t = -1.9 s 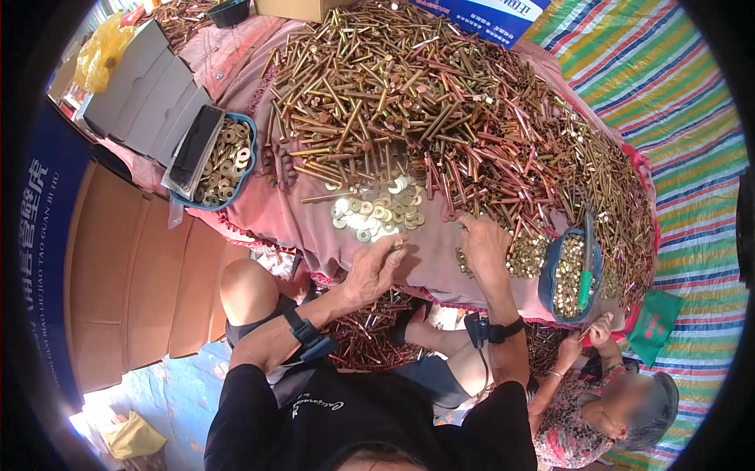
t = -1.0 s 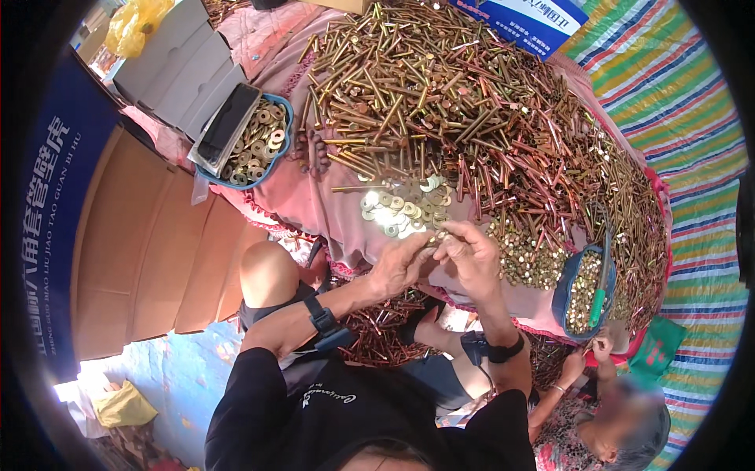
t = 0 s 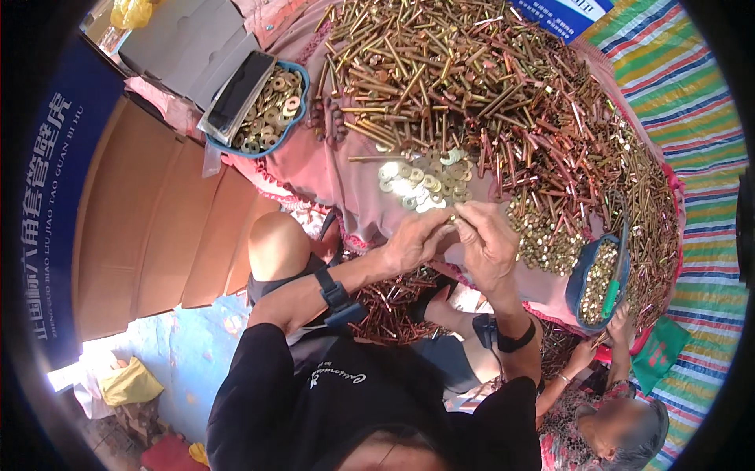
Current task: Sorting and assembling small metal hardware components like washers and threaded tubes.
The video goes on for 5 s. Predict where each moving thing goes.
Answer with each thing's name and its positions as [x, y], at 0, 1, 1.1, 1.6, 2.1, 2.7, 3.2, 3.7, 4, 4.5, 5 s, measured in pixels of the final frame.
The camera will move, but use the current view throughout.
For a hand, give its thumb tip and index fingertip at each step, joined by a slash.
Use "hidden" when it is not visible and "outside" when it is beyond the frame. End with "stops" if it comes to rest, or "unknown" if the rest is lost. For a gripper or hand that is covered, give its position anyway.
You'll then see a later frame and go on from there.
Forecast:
brass hex bolt with washer and sleeve: [452, 219] [447, 225] [449, 230] [444, 267] hidden hidden hidden hidden hidden hidden hidden
brass hex bolt: hidden hidden hidden hidden [438, 170] [439, 213] [443, 214] [450, 216] stops
flat metal washer: hidden hidden hidden hidden hidden [461, 169] [456, 207] [451, 215] stops
copper-colored sleeve tube: hidden hidden hidden hidden hidden hidden hidden hidden [482, 161] [490, 157] [479, 193]
left hand: [450, 228]/[455, 215] [446, 233]/[454, 217] [447, 231]/[451, 218] [440, 275]/[437, 261] [429, 204]/[438, 213] [444, 227]/[448, 221] [447, 227]/[453, 213] [450, 227]/[456, 208] [447, 224]/[453, 200] [449, 226]/[454, 205] [449, 227]/[456, 206]
right hand: [460, 220]/[462, 205] [439, 232]/[460, 214] [443, 239]/[461, 224] [456, 174]/[465, 177] [445, 194]/[448, 197] [463, 176]/[467, 167] [463, 201]/[459, 212] [480, 174]/[491, 169] [478, 166]/[488, 163] [484, 170]/[492, 169] [475, 202]/[501, 168]

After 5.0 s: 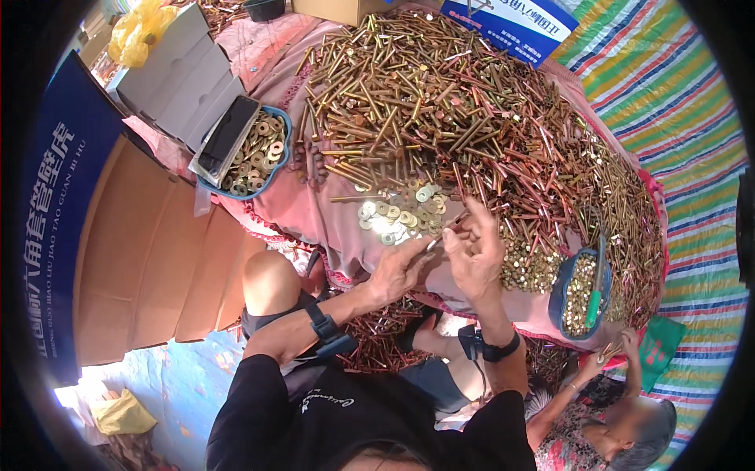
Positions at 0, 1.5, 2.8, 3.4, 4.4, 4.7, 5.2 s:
brass hex bolt: [432, 244] [429, 245] [427, 245] [425, 240] [429, 248] [428, 251] [430, 262]
copper-colored sleeve tube: [452, 224] [438, 247] hidden hidden hidden hidden hidden
left hand: [428, 257]/[433, 237] [427, 254]/[432, 232] [423, 257]/[431, 240] [421, 256]/[427, 244] [422, 263]/[432, 250] [430, 266]/[437, 248] [425, 269]/[430, 257]
right hand: [448, 233]/[472, 199] [447, 246]/[449, 239] [431, 249]/[433, 232] [430, 247]/[431, 235] [433, 252]/[438, 241] [423, 256]/[436, 245] [430, 256]/[444, 257]

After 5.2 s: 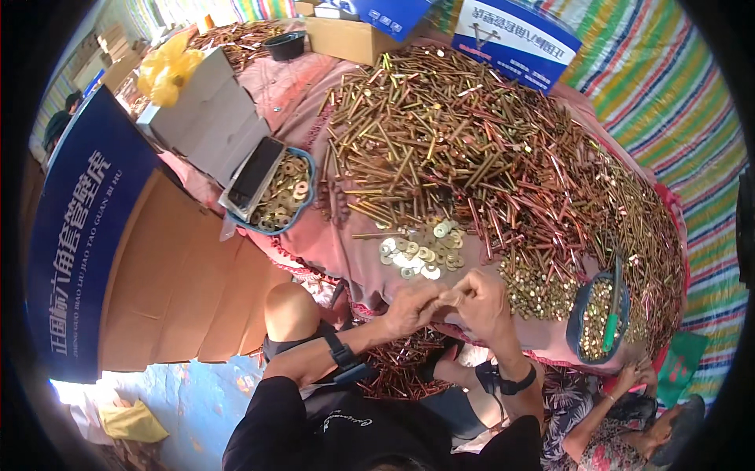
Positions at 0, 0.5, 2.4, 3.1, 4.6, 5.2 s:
bunch of brass bolts: hidden hidden [436, 231] [425, 278] hidden [400, 271]
left hand: [445, 302]/[449, 290] [442, 306]/[444, 307] [419, 276]/[421, 261] [428, 286]/[431, 279] [451, 279]/[451, 265] [415, 266]/[423, 272]
right hand: [447, 289]/[462, 291] [462, 240]/[466, 235] [454, 247]/[454, 264] [443, 232]/[448, 222] [481, 242]/[489, 241] [448, 248]/[454, 241]

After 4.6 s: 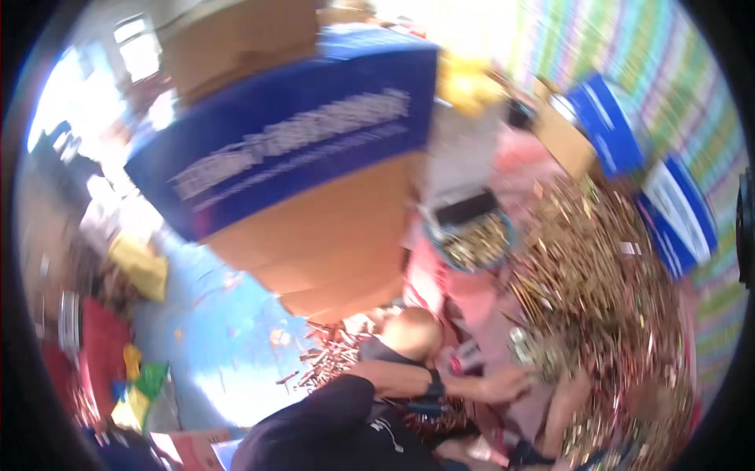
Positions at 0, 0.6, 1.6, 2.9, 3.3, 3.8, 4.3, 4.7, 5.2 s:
bunch of brass bolts: hidden [505, 354] [447, 356] hidden hidden [474, 379] [448, 375] [426, 370] [444, 363]
left hand: [530, 382]/[536, 372] [521, 357]/[520, 365] [457, 355]/[457, 381] [469, 375]/[465, 393] [468, 372]/[463, 386] [485, 379]/[477, 394] [437, 371]/[435, 375] [437, 351]/[446, 368] [441, 344]/[443, 354]
right hand: [567, 368]/[571, 370] [549, 358]/[555, 356] [415, 416]/[421, 406] [603, 354]/[622, 335] [591, 344]/[602, 323] [613, 360]/[632, 345] [608, 367]/[616, 349] [604, 389]/[622, 369] [610, 351]/[631, 338]

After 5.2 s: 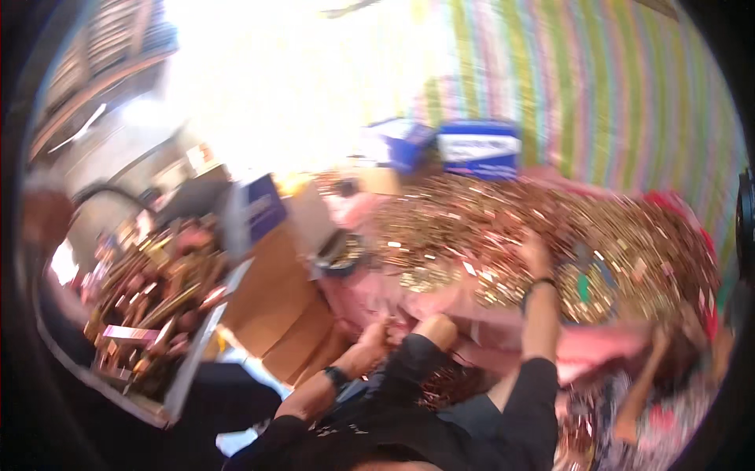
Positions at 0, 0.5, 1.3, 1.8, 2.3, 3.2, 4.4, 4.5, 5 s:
bunch of brass bolts: [400, 325] [410, 317] [422, 317] [430, 311] [443, 317] [451, 305] [453, 311] [451, 312] [447, 301]
left hand: [391, 317]/[397, 323] [414, 307]/[420, 310] [426, 305]/[436, 314] [422, 293]/[437, 300] [440, 299]/[449, 306] [451, 287]/[458, 301] [451, 292]/[460, 300] [449, 290]/[458, 297] [448, 287]/[454, 293]
right hand: [513, 247]/[524, 229] [550, 242]/[552, 244] [514, 266]/[507, 251] [485, 269]/[477, 263] [471, 300]/[469, 296] [458, 335]/[461, 329] [450, 330]/[459, 326] [449, 331]/[456, 329] [441, 332]/[445, 329]

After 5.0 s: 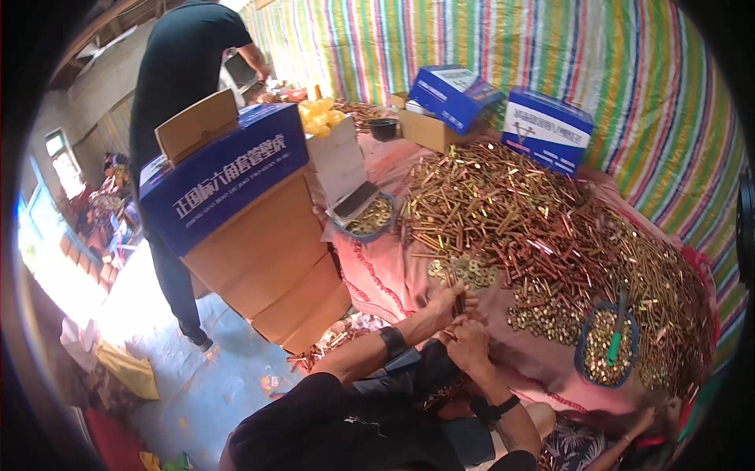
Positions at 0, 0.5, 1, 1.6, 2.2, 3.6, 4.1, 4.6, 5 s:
bunch of brass bolts: [457, 297] [456, 309] [442, 292] [429, 282] [418, 270] [436, 271] [403, 258] [453, 301] [455, 304]
left hand: [461, 282]/[466, 288] [445, 287]/[464, 302] [445, 272]/[448, 281] [431, 272]/[431, 272] [422, 263]/[428, 269] [434, 262]/[439, 268] [412, 252]/[419, 262] [470, 294]/[464, 309] [471, 307]/[471, 320]
right hand: [444, 334]/[449, 331] [450, 338]/[453, 335] [567, 269]/[580, 254] [517, 274]/[521, 259] [460, 273]/[465, 272] [577, 232]/[581, 237] [513, 274]/[508, 282] [497, 315]/[486, 320] [482, 314]/[476, 325]

